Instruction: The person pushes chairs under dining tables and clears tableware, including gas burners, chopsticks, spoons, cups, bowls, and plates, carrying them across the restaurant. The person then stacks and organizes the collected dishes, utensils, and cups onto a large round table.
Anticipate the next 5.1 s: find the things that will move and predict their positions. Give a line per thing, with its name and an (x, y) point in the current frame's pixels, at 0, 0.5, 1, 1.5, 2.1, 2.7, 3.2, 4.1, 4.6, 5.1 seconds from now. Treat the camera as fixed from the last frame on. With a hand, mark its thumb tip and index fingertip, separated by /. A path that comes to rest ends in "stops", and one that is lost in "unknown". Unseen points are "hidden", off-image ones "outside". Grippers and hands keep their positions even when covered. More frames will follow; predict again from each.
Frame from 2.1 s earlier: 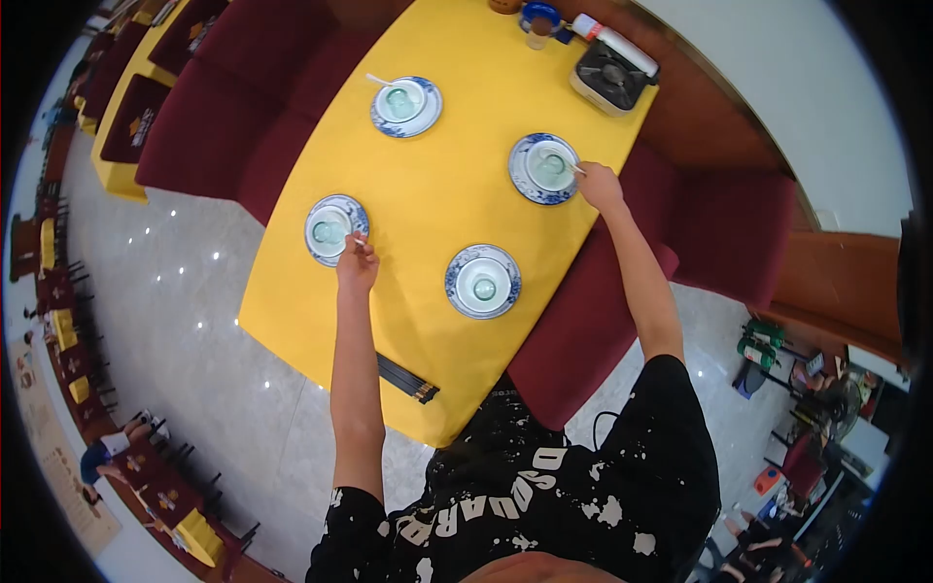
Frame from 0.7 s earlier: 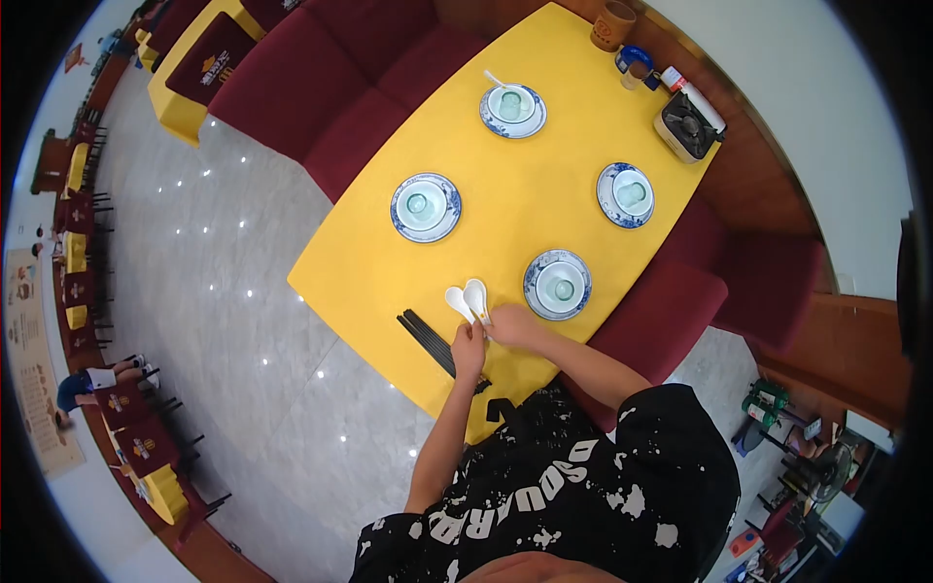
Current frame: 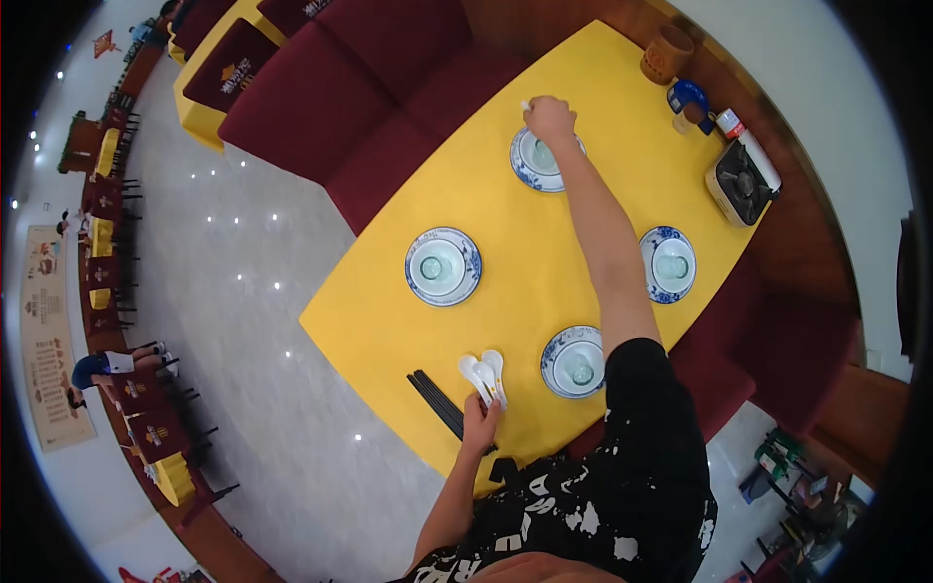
white ceramic spoon: (474, 376) (472, 374) (470, 378) (479, 378) (477, 373) (476, 385) (477, 387) (479, 423) (486, 428) (493, 442)
white ceramic spoon: (487, 379) (487, 379) (487, 379) (482, 379) (478, 376) (478, 386) (480, 387) (482, 421) (490, 426) (497, 440)
white ceramic spoon: (528, 111) (517, 279) (494, 365) (495, 370) (493, 370) (492, 371) (481, 386) (484, 417) (493, 422) (501, 438)
white ceramic spoon: (496, 370) (496, 370) hidden hidden hidden (494, 376) (482, 387) (487, 416) (496, 421) (504, 438)
left hand: (497, 400)/(488, 394) (486, 406)/(484, 400) (479, 405)/(479, 401) (491, 406)/(495, 402) (491, 397)/(484, 396) (486, 404)/(480, 408) (477, 408)/(485, 409) (479, 446)/(480, 442) (478, 442)/(441, 427) (450, 462)/(445, 443)
right hand: (530, 118)/(534, 115) (547, 309)/(550, 308) (503, 401)/(504, 405) (504, 405)/(511, 401) (496, 406)/(500, 402) (493, 399)/(499, 402) (488, 411)/(498, 405) (491, 434)/(502, 426) (488, 447)/(502, 441) (484, 459)/(499, 458)

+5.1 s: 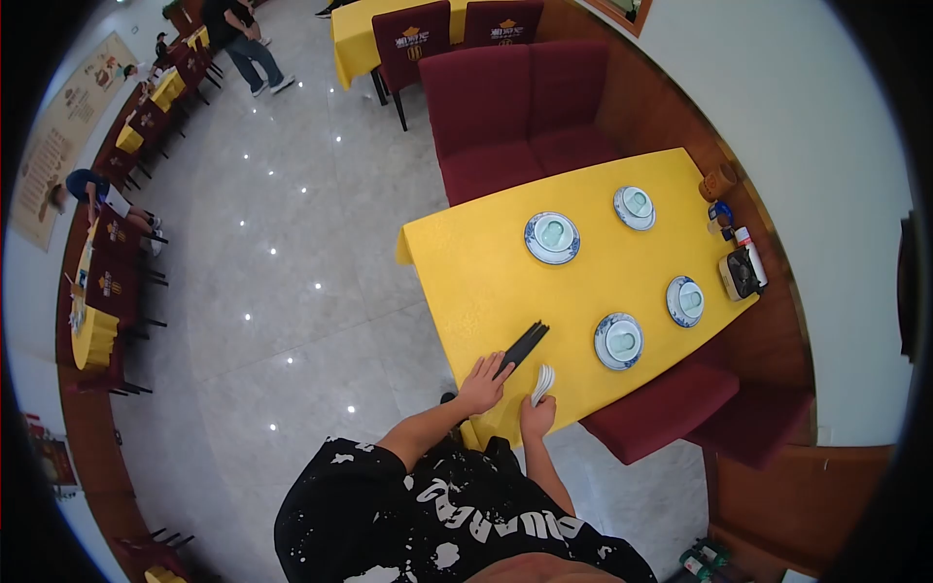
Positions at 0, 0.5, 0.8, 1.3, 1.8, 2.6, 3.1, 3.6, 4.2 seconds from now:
white ceramic spoon: (541, 383) (527, 369) stops
white ceramic spoon: (544, 383) (529, 371) stops
white ceramic spoon: (547, 383) (531, 373) stops
white ceramic spoon: (550, 383) (533, 375) stops
small green glass cup: (622, 343) (622, 343) (622, 343) (622, 343) (627, 339) (705, 295) stops
small green glass cup: (553, 233) (553, 233) (553, 233) (553, 233) (553, 233) (554, 233) (643, 183) (646, 191) (648, 195)
left hand: (502, 386)/(511, 362) (502, 377)/(511, 354) (500, 371)/(512, 347) (491, 365)/(501, 341) (483, 376)/(483, 356) (569, 236)/(561, 217) (657, 192)/(649, 175) (657, 204)/(653, 182) (652, 206)/(656, 183)
right hand: (528, 397)/(541, 400) (509, 377)/(519, 387) (506, 373)/(520, 384) (581, 376)/(597, 380) (621, 338)/(642, 335) (699, 296)/(715, 285) (696, 294)/(716, 284) stops

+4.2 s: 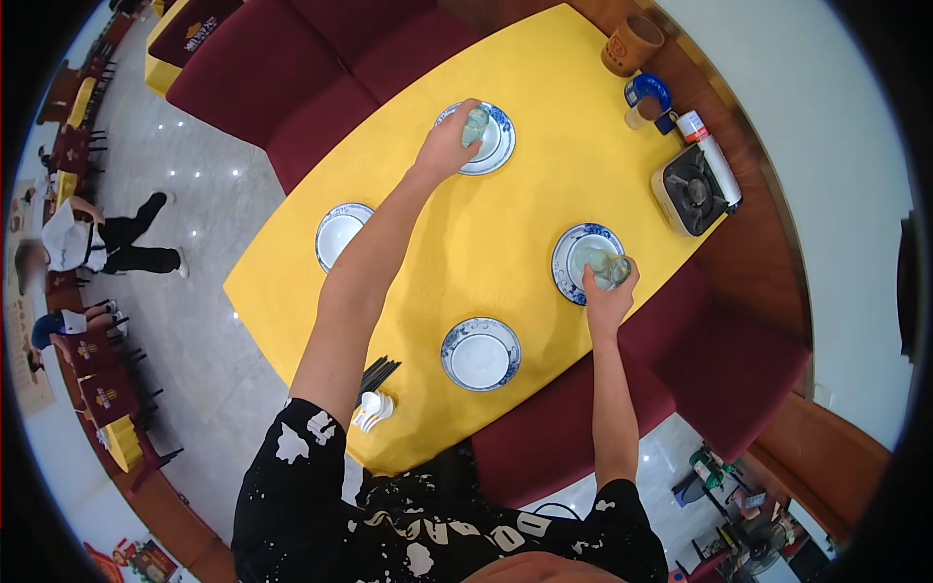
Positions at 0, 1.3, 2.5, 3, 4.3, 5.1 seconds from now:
small green glass cup: (615, 270) (324, 395) (319, 399) (323, 394) stops
small green glass cup: (595, 262) (334, 388) (338, 378) stops
small green glass cup: (475, 120) (302, 376) (297, 384) (311, 373) stops
small green glass cup: (469, 134) (313, 370) (323, 359) stops
white bowl with blue rim: (478, 360) (478, 360) (478, 360) (478, 360) (480, 355) (601, 262)
white bowl with blue rim: (341, 240) (341, 240) (341, 240) (341, 240) (351, 238) (480, 131)
left hand: (481, 141)/(475, 100) (308, 392)/(294, 365) (296, 394)/(298, 369) (312, 386)/(308, 351) (337, 278)/(361, 224) (462, 164)/(501, 114)
right hand: (590, 267)/(626, 256) (314, 401)/(327, 391) (308, 398)/(326, 405) (311, 400)/(334, 404) (441, 354)/(507, 363) (570, 266)/(630, 265)

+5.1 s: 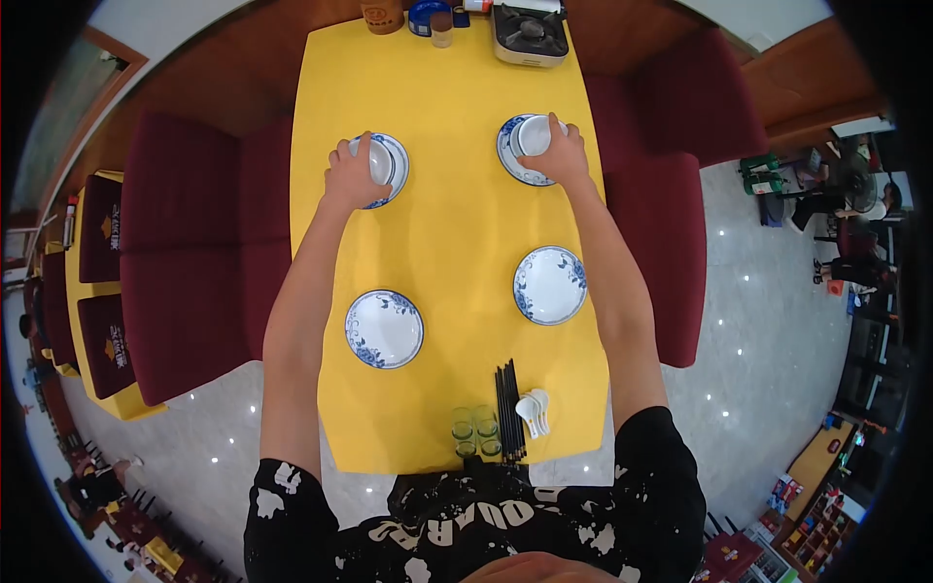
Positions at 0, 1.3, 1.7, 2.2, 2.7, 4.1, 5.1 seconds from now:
white bowl with blue rim: (538, 137) (390, 450) (348, 461) (335, 445) stops
white bowl with blue rim: (367, 162) (352, 439) stops
white bowl with blue rim: (529, 143) (394, 447) (350, 457) (339, 442) stops
white bowl with blue rim: (373, 166) (355, 437) stops
blue and white floral plate: (383, 329) (383, 329) (383, 329) (383, 329) (383, 329) (476, 283) (534, 170)
blue and white floral plate: (550, 286) (550, 286) (550, 286) (550, 286) (550, 286) (492, 289) (536, 171)
left hand: (385, 190)/(366, 133) (371, 460)/(342, 425) (338, 465)/(305, 434) (329, 452)/(329, 433) (334, 438)/(317, 416) (435, 292)/(436, 280) (489, 166)/(491, 158)
right hand: (525, 162)/(555, 116) (390, 470)/(377, 433) (349, 483)/(328, 454) (338, 470)/(316, 439) (505, 394)/(540, 372) (529, 283)/(529, 278) (581, 177)/(581, 174)

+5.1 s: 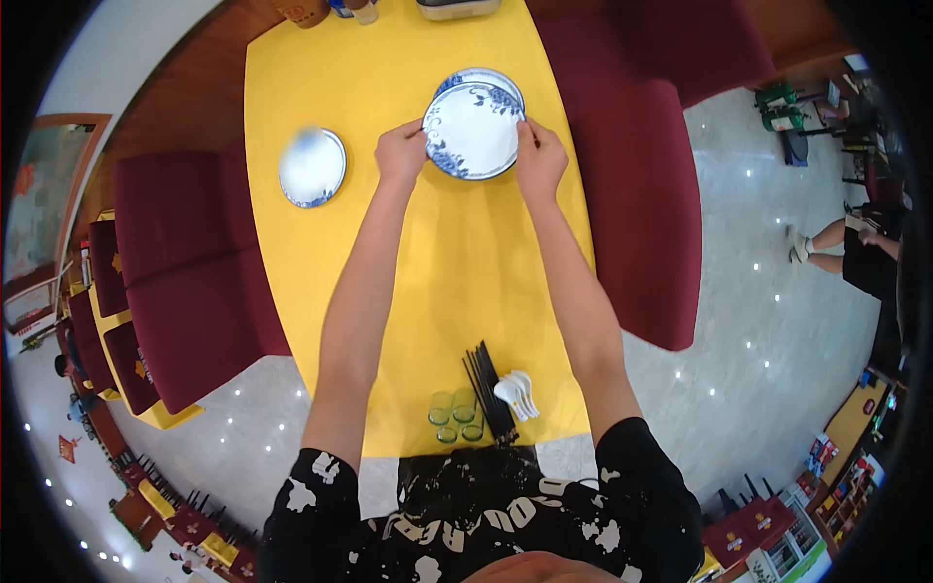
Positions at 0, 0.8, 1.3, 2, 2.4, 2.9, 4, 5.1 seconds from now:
blue and white floral plate: (472, 131) (447, 114) (307, 164) (330, 224) (382, 333) (396, 384) (394, 392) (393, 393)
blue and white floral plate: (474, 133) (446, 115) (307, 165) (330, 225) (383, 335) (397, 385) stops
blue and white floral plate: (478, 105) (449, 118) (310, 167) (334, 225) (386, 333) (399, 383) (396, 390) (395, 391)
blue and white floral plate: (312, 168) (312, 168) (312, 168) (335, 226) (387, 333) (401, 383) stops
left hand: (420, 138)/(424, 128) (394, 120)/(397, 110) (273, 184)/(275, 173) (297, 244)/(302, 234) (352, 355)/(352, 340) (382, 412)/(369, 397) (388, 419)/(389, 408) (466, 445)/(469, 438)
right hand: (522, 130)/(525, 125) (487, 103)/(489, 98) (332, 144)/(336, 137) (358, 212)/(363, 204) (408, 317)/(408, 304) (409, 365)/(408, 352) (430, 448)/(420, 437) (515, 415)/(533, 406)

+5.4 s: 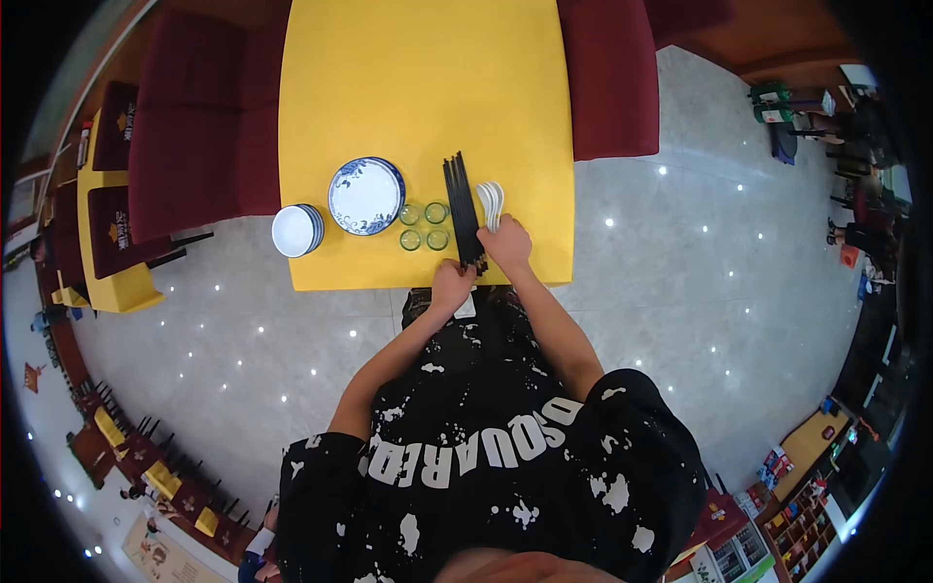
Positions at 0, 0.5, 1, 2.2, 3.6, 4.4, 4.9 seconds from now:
bundle of black chopsticks: (464, 213) (465, 206) (491, 209) (506, 273) (608, 541) (628, 564) (631, 576)
white ceramic spoon: (487, 204) (510, 205) (513, 214) (530, 342) (587, 560) (603, 578) (606, 581)
white ceramic spoon: (490, 204) (509, 207) (510, 213) (529, 340) (588, 559) (604, 577) (606, 580)
white ceramic spoon: (494, 203) (510, 207) (507, 212) (527, 337) (589, 558) (605, 577) (607, 580)
white ceramic spoon: (499, 203) (510, 209) (504, 213) (526, 333) (590, 557) (605, 576) (608, 579)
left hand: (471, 268)/(455, 266) (488, 255)/(457, 251) (496, 264)/(469, 246) (496, 318)/(492, 310) (606, 543)/(607, 540) (626, 567)/(627, 564) (628, 577)/(628, 576)
right hand: (486, 230)/(501, 228) (507, 225)/(502, 237) (497, 233)/(500, 241) (515, 347)/(508, 352) (591, 557)/(590, 557) (606, 576)/(606, 576) (609, 579)/(608, 579)

